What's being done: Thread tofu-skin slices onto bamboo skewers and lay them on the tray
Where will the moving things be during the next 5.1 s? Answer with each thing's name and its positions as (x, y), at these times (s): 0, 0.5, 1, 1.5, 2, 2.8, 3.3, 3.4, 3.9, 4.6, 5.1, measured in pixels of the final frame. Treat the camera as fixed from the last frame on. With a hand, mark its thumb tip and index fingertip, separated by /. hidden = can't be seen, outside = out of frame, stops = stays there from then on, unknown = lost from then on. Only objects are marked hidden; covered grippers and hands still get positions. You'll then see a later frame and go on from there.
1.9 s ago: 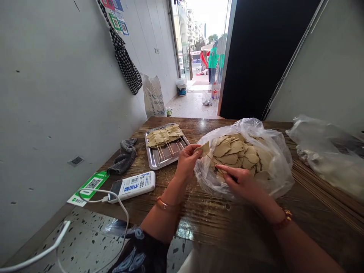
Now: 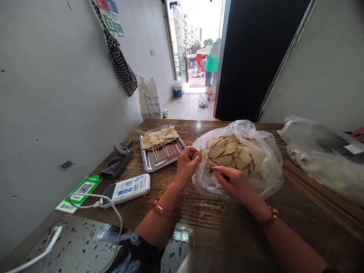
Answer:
bamboo skewer: (209, 165) (212, 167) (210, 158) (229, 144) (242, 138) (241, 138) (231, 163) (232, 175) (240, 194) (226, 233) (225, 231)
tofu-skin slice: (202, 155) (206, 159) (213, 160) (229, 153) (241, 146) (240, 145) (231, 165) (235, 179) (243, 201) (229, 246) (229, 244)
tofu-skin slice: hidden hidden hidden hidden hidden (217, 147) (214, 158) (216, 159) (224, 170) (212, 200) (212, 201)
left hand: (203, 155)/(199, 155) (210, 157)/(208, 159) (215, 160)/(212, 168) (213, 167)/(212, 167) (214, 162)/(212, 160) (214, 151)/(212, 151) (214, 159)/(212, 156) (215, 161)/(213, 158) (224, 171)/(221, 167) (210, 202)/(208, 195) (211, 205)/(210, 198)
right hand: (218, 174)/(211, 170) (218, 171)/(215, 173) (218, 170)/(216, 173) (235, 158)/(232, 160) (246, 152)/(241, 153) (247, 151)/(241, 154) (239, 173)/(235, 175) (242, 187)/(238, 188) (252, 213)/(246, 212) (239, 265)/(233, 259) (238, 264)/(233, 257)

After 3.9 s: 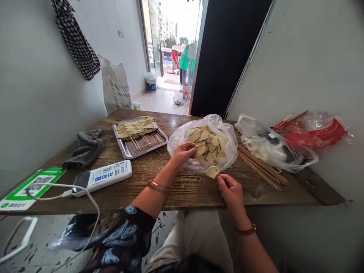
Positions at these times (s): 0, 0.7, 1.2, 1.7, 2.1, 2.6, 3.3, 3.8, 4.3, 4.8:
bamboo skewer: (210, 168) (201, 194) (200, 194) (201, 192) (200, 192) (201, 191) (199, 191) (197, 189) stops
tofu-skin slice: (213, 171) (203, 202) (203, 201) (204, 201) (203, 202) (204, 201) (202, 199) (200, 198) (201, 198) (200, 195)
tofu-skin slice: (200, 150) (191, 173) stops
left hand: (200, 150)/(198, 149) (190, 173)/(188, 171) stops
right hand: (218, 178)/(214, 180) (210, 210)/(205, 210) (209, 211)/(205, 209) (209, 211)/(206, 209) (209, 212)/(206, 210) (210, 212)/(206, 209) (208, 209)/(204, 207) (206, 209)/(203, 207) (207, 207)/(203, 205) (205, 205)/(201, 203)

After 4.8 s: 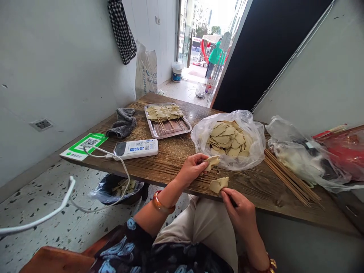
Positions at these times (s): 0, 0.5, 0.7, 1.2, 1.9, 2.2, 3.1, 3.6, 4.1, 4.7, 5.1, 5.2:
bamboo skewer: (217, 177) (217, 177) (218, 175) (218, 179) (226, 187) (227, 188) (227, 186) (226, 187) (229, 192) (229, 187) (238, 186) (239, 185)
tofu-skin slice: (219, 184) (218, 183) (218, 180) (218, 183) (225, 183) (223, 185) (225, 183) (227, 181) (230, 185) (231, 183) (240, 184) (242, 184)
tofu-skin slice: (212, 162) (214, 161) (216, 165) (220, 167) (225, 172) (226, 175) (226, 171) (225, 169) (226, 172) (228, 171) (238, 171) (240, 172)
left hand: (213, 163)/(211, 162) (214, 164)/(211, 167) (215, 168)/(213, 169) (218, 168)/(219, 169) (227, 173)/(218, 180) (227, 176)/(220, 179) (228, 174)/(223, 172) (230, 176)/(225, 172) (231, 176)/(227, 175) (234, 174)/(229, 175) (245, 175)/(240, 178) (247, 175)/(242, 177)
right hand: (223, 194)/(219, 192) (223, 192)/(219, 190) (223, 190)/(219, 188) (223, 194)/(219, 193) (233, 206)/(226, 201) (236, 206)/(228, 201) (234, 203)/(227, 200) (232, 204)/(225, 199) (234, 200)/(231, 191) (233, 203)/(226, 197) (239, 198)/(231, 192) (239, 196)/(232, 190)

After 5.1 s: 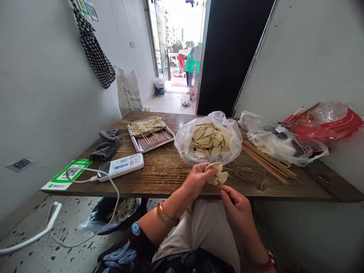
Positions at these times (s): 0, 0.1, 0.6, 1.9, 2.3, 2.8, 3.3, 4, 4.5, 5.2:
bamboo skewer: (218, 180) (219, 180) (217, 160) (215, 162) (207, 163) stops
tofu-skin slice: (220, 178) (221, 179) (217, 166) (215, 169) (209, 174) (209, 176) (209, 174) stops
tofu-skin slice: (214, 168) (216, 168) (216, 158) (215, 160) (209, 166) stops
left hand: (218, 169)/(218, 173) (220, 169)/(220, 172) (201, 140)/(199, 139) (198, 144)/(198, 143) (198, 145)/(197, 144) (197, 144)/(197, 143) (201, 148)/(199, 147) (197, 143)/(197, 145) (198, 145)/(198, 146) (201, 147)/(200, 147)
right hand: (221, 192)/(216, 188) (222, 189)/(216, 186) (222, 175)/(217, 175) (221, 176)/(217, 176) (216, 182)/(214, 182) (216, 183)/(214, 183) (216, 182)/(213, 181) (216, 184)/(215, 182) (216, 183)/(214, 181) (215, 181)/(214, 180)

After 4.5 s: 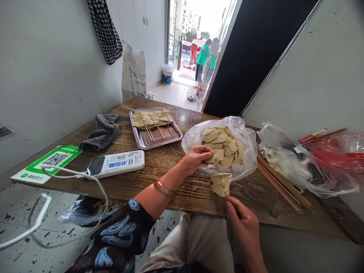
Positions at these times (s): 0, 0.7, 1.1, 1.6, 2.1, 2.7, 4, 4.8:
bamboo skewer: (220, 177) (221, 175) (221, 175) (221, 175) (220, 174) (233, 172) (230, 173) (217, 175)
tofu-skin slice: (221, 189) (220, 187) (220, 186) (219, 183) (218, 182) (229, 179) (227, 180) (217, 186)
tofu-skin slice: (221, 179) (220, 177) (221, 176) (220, 172) (219, 172) (230, 169) (229, 171) (216, 176)
tofu-skin slice: (217, 155) (218, 156) (220, 158) (223, 159) (224, 160) (231, 160) (231, 161) (215, 165)
left hand: (216, 154)/(213, 154) (218, 157)/(215, 156) (220, 162)/(218, 153) (221, 161)/(222, 159) (222, 162)/(221, 164) (206, 155)/(208, 156) (209, 160)/(209, 160) (208, 146)/(206, 146)
right hand: (228, 203)/(224, 198) (228, 200)/(223, 196) (228, 199)/(223, 195) (226, 197)/(221, 192) (225, 196)/(220, 191) (236, 194)/(231, 189) (234, 195)/(229, 190) (226, 200)/(222, 195)

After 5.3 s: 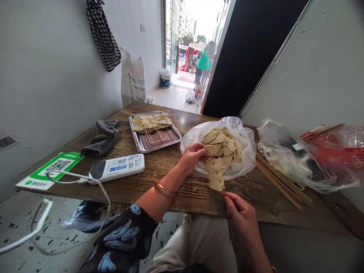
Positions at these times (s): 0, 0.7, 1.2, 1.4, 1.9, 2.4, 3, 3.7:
tofu-skin slice: (210, 150) (211, 153) (212, 155) (213, 156) (211, 155) (215, 156) (218, 158) (211, 154)
left hand: (210, 150)/(206, 148) (211, 152)/(208, 151) (211, 152)/(208, 152) (213, 154)/(210, 153) (211, 153)/(207, 153) (214, 157)/(211, 157) (218, 157)/(219, 160) (212, 155)/(216, 156)

